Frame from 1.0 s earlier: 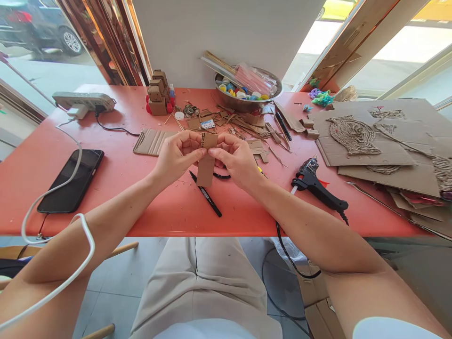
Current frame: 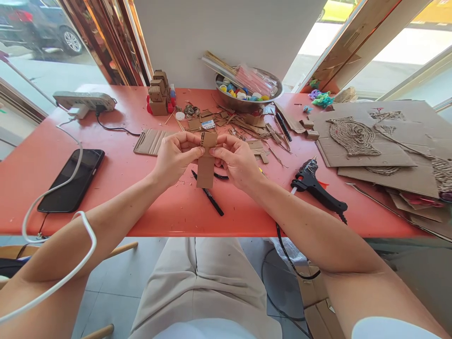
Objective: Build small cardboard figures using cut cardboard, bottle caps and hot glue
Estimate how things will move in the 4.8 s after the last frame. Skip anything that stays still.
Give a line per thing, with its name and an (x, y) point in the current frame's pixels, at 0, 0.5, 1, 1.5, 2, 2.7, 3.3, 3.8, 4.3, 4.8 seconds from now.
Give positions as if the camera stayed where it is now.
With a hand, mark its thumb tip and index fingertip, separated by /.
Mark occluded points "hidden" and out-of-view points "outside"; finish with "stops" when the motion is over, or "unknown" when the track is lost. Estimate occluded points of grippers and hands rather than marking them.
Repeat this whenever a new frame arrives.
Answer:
small brown cardboard strip: (206, 160) (207, 158) (208, 157) (207, 160) (207, 160) (206, 167) (206, 170) (204, 165) stops
left hand: (207, 151)/(196, 147) (208, 151)/(200, 145) (210, 151)/(200, 146) (209, 150)/(198, 148) (210, 149)/(196, 146) (211, 155)/(200, 152) (213, 158)/(200, 159) (211, 155)/(195, 152) (216, 150)/(199, 147) (215, 152)/(197, 152)
right hand: (202, 150)/(212, 147) (204, 150)/(215, 147) (202, 149)/(208, 148) (204, 148)/(211, 148) (201, 149)/(208, 147) (205, 155)/(218, 158) (201, 157)/(217, 164) (202, 152)/(216, 156) (210, 147)/(223, 151) (203, 146)/(213, 151)

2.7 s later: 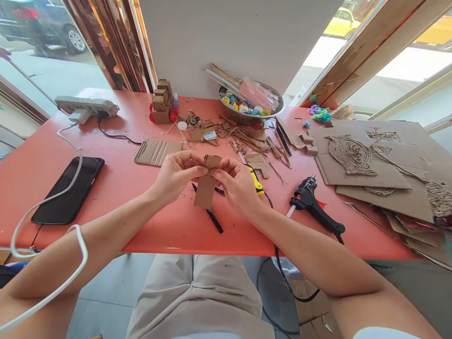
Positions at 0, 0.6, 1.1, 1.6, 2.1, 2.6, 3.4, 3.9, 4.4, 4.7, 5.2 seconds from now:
small brown cardboard strip: (207, 183) (206, 186) (205, 181) (210, 179) (207, 180) (211, 179) (204, 183) (205, 175) (207, 172) stops
left hand: (212, 171)/(201, 166) (214, 175)/(201, 174) (212, 172)/(196, 167) (218, 167)/(200, 162) (216, 169)/(198, 166) (221, 166)/(207, 168) (221, 162)/(215, 180) (223, 167)/(210, 177) (230, 177)/(210, 181) stops
right hand: (206, 171)/(218, 173) (202, 174)/(217, 179) (203, 168)/(217, 171) (211, 164)/(224, 167) (204, 165)/(214, 168) (206, 162)/(211, 166) (205, 166)/(208, 170) (209, 166)/(208, 170) (213, 161)/(213, 168) (207, 163)/(215, 171) (219, 160)/(220, 181)

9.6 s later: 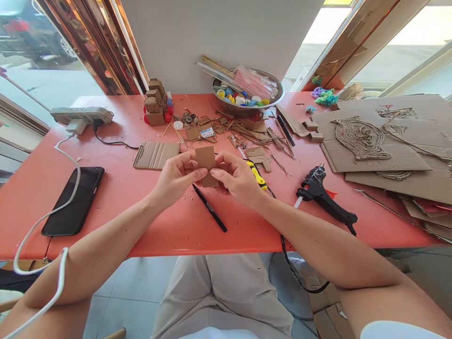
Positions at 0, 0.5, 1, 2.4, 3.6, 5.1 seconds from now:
small brown cardboard strip: (207, 165) (202, 160) (192, 158) (210, 171) (214, 177) (215, 177)
left hand: (216, 174)/(209, 164) (213, 163)/(204, 161) (205, 161)/(193, 155) (218, 167)/(204, 164) (214, 165)/(204, 164) (220, 167)/(210, 169)
right hand: (206, 172)/(214, 171) (199, 168)/(213, 159) (203, 170)/(212, 167) (204, 169)/(210, 164) (207, 163)/(218, 166) (208, 166)/(206, 166)

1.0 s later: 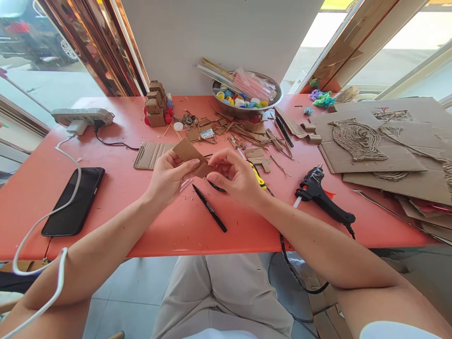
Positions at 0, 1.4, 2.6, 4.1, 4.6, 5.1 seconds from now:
small brown cardboard strip: (193, 158) (210, 171) (214, 178) (215, 177) (210, 178) (207, 177)
left hand: (206, 161)/(193, 156) (219, 167)/(204, 165) (214, 166)/(205, 165) (220, 167)/(210, 169) (228, 177)/(217, 175) (216, 176)/(210, 182)
right hand: (204, 170)/(212, 168) (204, 170)/(210, 165) (208, 164)/(219, 167) (208, 166)/(207, 167) (206, 167)/(203, 165) (200, 167)/(202, 170)

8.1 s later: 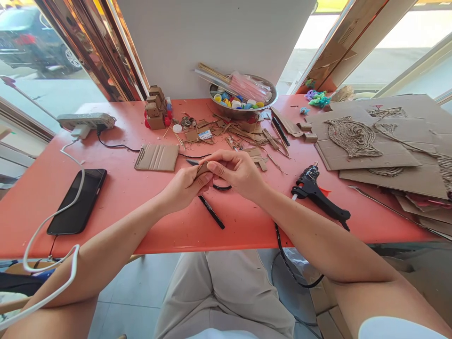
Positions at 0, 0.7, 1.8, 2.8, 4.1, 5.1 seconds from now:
small brown cardboard strip: (203, 170) (200, 178) (201, 164) (201, 156) (204, 160) (208, 167)
left hand: (223, 169)/(205, 184) (223, 187)/(196, 195) (218, 173)/(201, 170) (214, 165)/(203, 165) (205, 166)/(201, 161) (218, 185)/(215, 157)
right hand: (199, 165)/(200, 172) (195, 179)/(220, 183) (199, 163)/(210, 176) (201, 155)/(210, 172) (205, 165)/(208, 161) (201, 169)/(208, 164)

